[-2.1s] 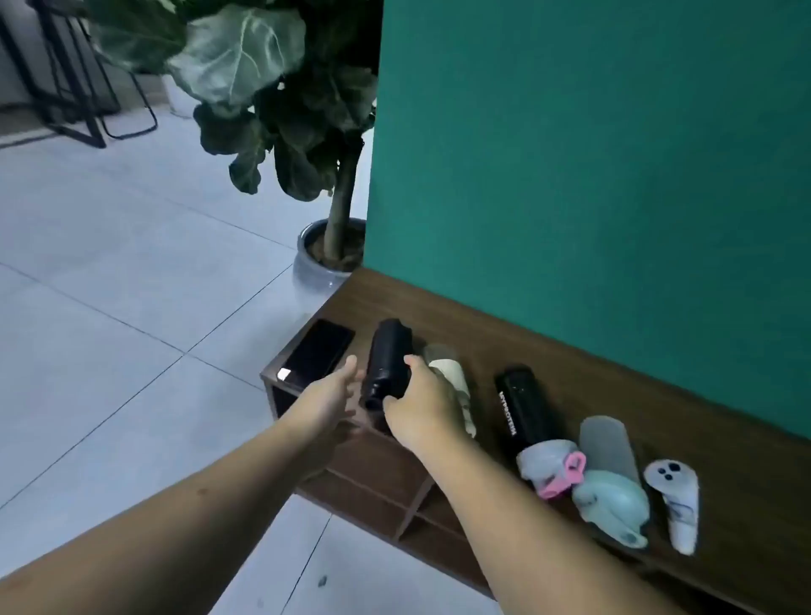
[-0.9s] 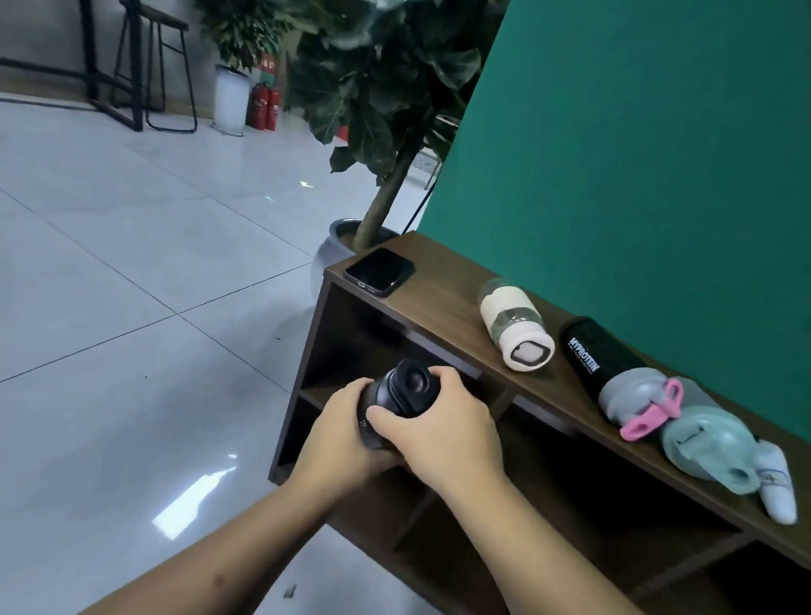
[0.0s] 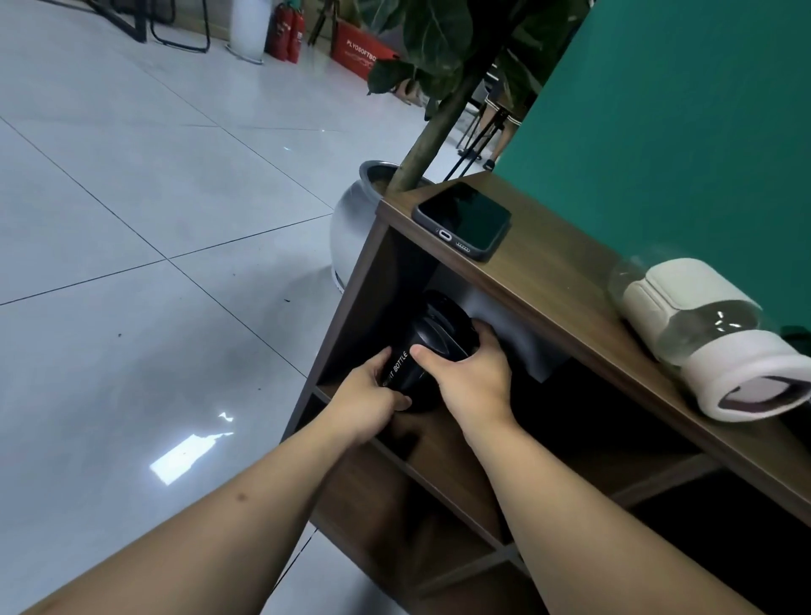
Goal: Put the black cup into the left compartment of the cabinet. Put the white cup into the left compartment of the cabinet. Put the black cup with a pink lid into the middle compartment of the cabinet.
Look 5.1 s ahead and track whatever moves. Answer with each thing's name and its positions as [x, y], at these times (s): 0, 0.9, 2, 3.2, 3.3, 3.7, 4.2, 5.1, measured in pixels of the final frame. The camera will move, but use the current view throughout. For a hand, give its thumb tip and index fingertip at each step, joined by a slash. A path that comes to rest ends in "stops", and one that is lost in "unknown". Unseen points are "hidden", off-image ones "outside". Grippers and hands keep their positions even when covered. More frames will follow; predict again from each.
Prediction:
glass cup with white lid and sleeve: [703, 332] [673, 303] [485, 442] [503, 409] stops
black shaker cup with gray and pink lid: outside outside outside outside outside outside outside [690, 544]
left hand: [404, 403]/[387, 348] [570, 417]/[584, 420] [450, 443]/[451, 456] [570, 460]/[594, 504] [655, 449]/[684, 515] outside [791, 462]/[771, 478] [647, 583]/[627, 551]
right hand: [410, 350]/[448, 330] [679, 341]/[768, 311] [492, 439]/[536, 383] outside outside outside outside [702, 551]/[754, 551]

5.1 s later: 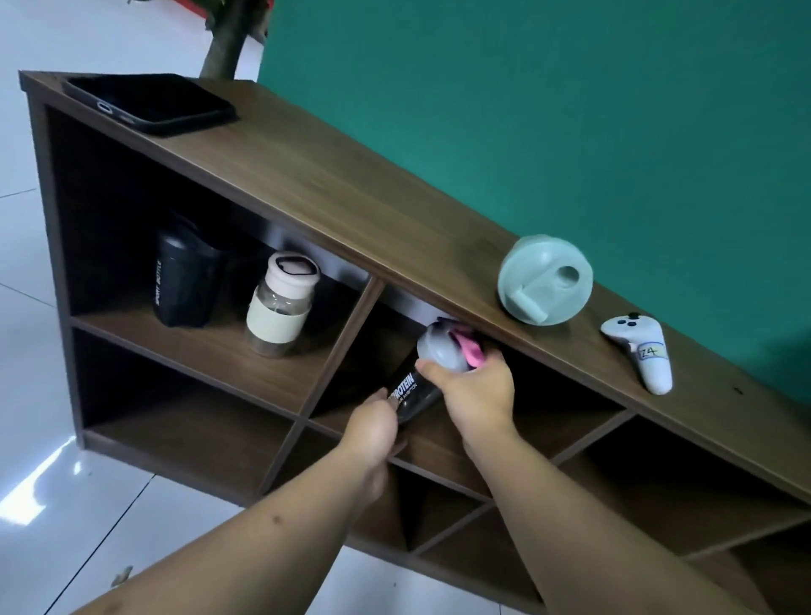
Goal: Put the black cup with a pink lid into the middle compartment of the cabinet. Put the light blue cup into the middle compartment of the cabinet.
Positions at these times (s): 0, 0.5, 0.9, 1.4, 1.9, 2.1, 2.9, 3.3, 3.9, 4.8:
black shaker cup with gray and pink lid: [428, 368] [410, 348] stops
light blue shaker cup: [544, 279] [544, 279] [544, 279] [524, 256] [638, 354] [576, 499] [481, 401] [476, 393] stops
left hand: [392, 400]/[390, 387] [387, 390]/[395, 379] [410, 412]/[417, 411] [504, 335]/[514, 343] [499, 314]/[491, 311] [547, 426]/[558, 449] [445, 417]/[445, 397] [450, 405]/[454, 391] [455, 418]/[454, 401] [457, 424]/[459, 381]
right hand: [415, 361]/[457, 355] [397, 344]/[413, 339] [440, 386]/[449, 377] [472, 257]/[540, 221] [670, 364]/[708, 309] [630, 501]/[636, 452] [472, 393]/[511, 380] [467, 379]/[511, 377] [478, 413]/[511, 408] [461, 431]/[487, 403]

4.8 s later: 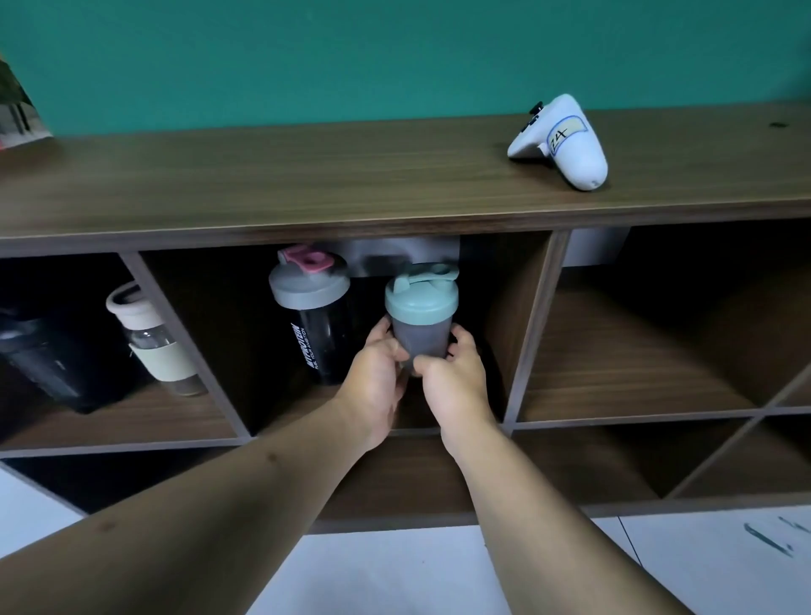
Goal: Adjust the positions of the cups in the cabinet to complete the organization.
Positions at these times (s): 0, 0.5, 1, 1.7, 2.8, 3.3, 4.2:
glass cup with white lid and sleeve: [158, 342] [158, 342] [158, 342] [158, 342] [152, 331] [147, 333] [139, 339]
black shaker cup with gray and pink lid: [318, 316] [318, 316] [309, 311] [314, 317] [284, 322] stops
left hand: [401, 366]/[397, 316] [377, 369]/[379, 330] [261, 300]/[304, 307] [274, 323]/[301, 320] [116, 356]/[133, 352] [115, 347]/[160, 335] outside/[2, 379]
right hand: [413, 370]/[445, 323] [412, 388]/[427, 363] [314, 375]/[341, 313] [319, 372]/[344, 301] [133, 368]/[202, 315] [127, 382]/[168, 329] [67, 419]/[100, 363]

